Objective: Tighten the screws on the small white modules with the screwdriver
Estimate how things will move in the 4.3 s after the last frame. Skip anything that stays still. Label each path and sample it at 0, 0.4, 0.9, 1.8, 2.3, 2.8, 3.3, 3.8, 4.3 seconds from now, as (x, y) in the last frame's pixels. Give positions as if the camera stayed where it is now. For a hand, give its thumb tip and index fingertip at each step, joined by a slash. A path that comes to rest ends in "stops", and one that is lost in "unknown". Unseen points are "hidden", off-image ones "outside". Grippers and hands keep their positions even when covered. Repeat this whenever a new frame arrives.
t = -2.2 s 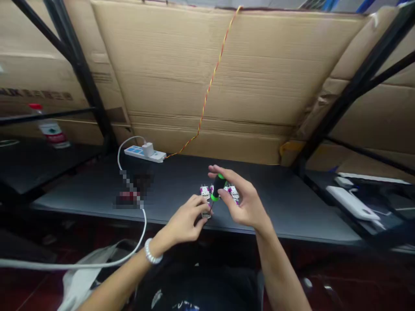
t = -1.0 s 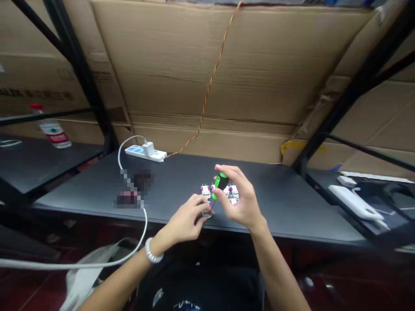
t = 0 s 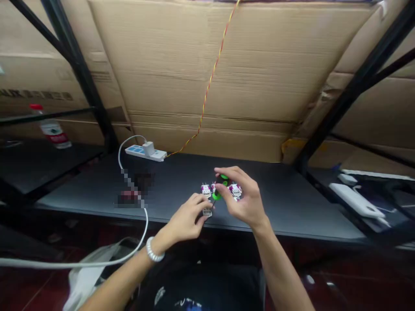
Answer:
green and black screwdriver: (219, 187) (219, 189) (222, 186) (226, 186) (262, 184) (284, 182) (287, 181) (292, 181) (299, 181)
small white and purple module: (207, 211) (207, 212) (207, 211) (207, 212) (191, 191) (196, 185) stops
small white and purple module: hidden hidden hidden (236, 206) (236, 206) (236, 206) (221, 210) hidden hidden
left hand: (206, 215)/(215, 211) (206, 216)/(215, 214) (206, 215)/(215, 213) (202, 217)/(212, 216) (188, 194)/(197, 193) (225, 206)/(235, 200) (220, 216)/(226, 212) (232, 203)/(239, 210) (239, 205)/(240, 214)
right hand: (217, 186)/(212, 171) (216, 185)/(213, 174) (216, 187)/(214, 170) (222, 183)/(220, 169) (261, 177)/(267, 162) (286, 175)/(296, 161) (289, 173)/(298, 160) (294, 172)/(304, 160) (301, 173)/(313, 160)

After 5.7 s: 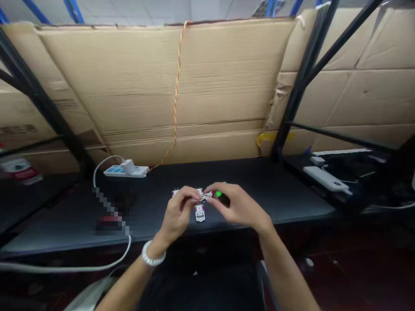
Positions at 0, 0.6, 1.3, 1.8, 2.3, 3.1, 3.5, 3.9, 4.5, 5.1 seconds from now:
green and black screwdriver: (222, 197) (209, 203) (213, 202) (213, 201) (213, 202) (225, 195) (225, 195) (225, 195) (227, 192) (217, 185)
left hand: (195, 197)/(199, 202) (186, 195)/(189, 199) (189, 196)/(194, 197) (198, 196)/(196, 196) (200, 203)/(200, 204) (197, 208)/(198, 213) (197, 212)/(198, 219) (196, 214)/(199, 221) (197, 215)/(200, 219) (197, 217)/(200, 221)
right hand: (209, 200)/(205, 197) (195, 201)/(188, 199) (197, 199)/(190, 197) (199, 199)/(195, 198) (200, 203)/(198, 204) (209, 196)/(206, 195) (211, 195)/(207, 195) (211, 195)/(208, 195) (215, 192)/(211, 189) (219, 183)/(216, 166)

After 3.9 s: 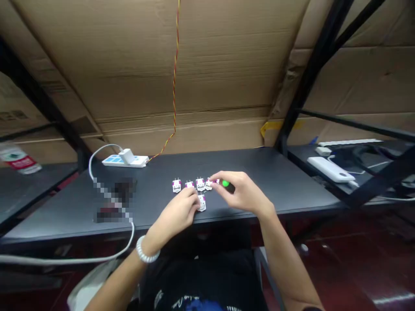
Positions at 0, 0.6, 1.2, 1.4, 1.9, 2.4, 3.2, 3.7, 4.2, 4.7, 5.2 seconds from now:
green and black screwdriver: (227, 186) (229, 182) (219, 175) (213, 177) (210, 178) (208, 180) (203, 179) stops
right hand: (212, 185)/(208, 185) (216, 183)/(212, 179) (221, 173)/(218, 155) (213, 176)/(211, 158) (211, 178)/(208, 161) (209, 180)/(206, 162) (206, 181)/(202, 161) (204, 182)/(199, 164) (202, 185)/(200, 168) (204, 185)/(198, 168) (207, 184)/(199, 163)

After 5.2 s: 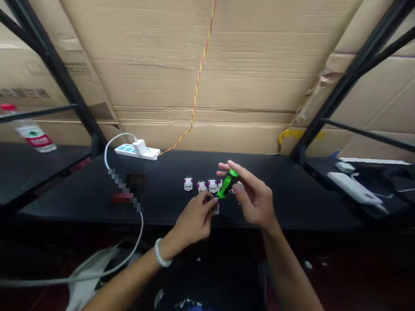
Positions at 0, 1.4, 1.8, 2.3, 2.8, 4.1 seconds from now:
right hand: (231, 187)/(227, 164) (224, 188)/(227, 167) (228, 188)/(227, 166) (224, 188)/(223, 167) (222, 190)/(224, 172) (227, 189)/(224, 167)

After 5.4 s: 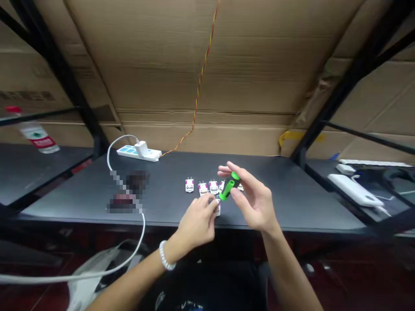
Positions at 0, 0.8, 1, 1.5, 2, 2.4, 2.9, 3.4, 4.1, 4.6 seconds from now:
right hand: (229, 190)/(226, 167) (230, 188)/(226, 165) (224, 189)/(226, 173) (225, 192)/(222, 174) (229, 189)/(222, 168) (224, 186)/(226, 176) (224, 191)/(222, 177) (225, 189)/(220, 167) (224, 189)/(224, 165) (223, 191)/(225, 168)

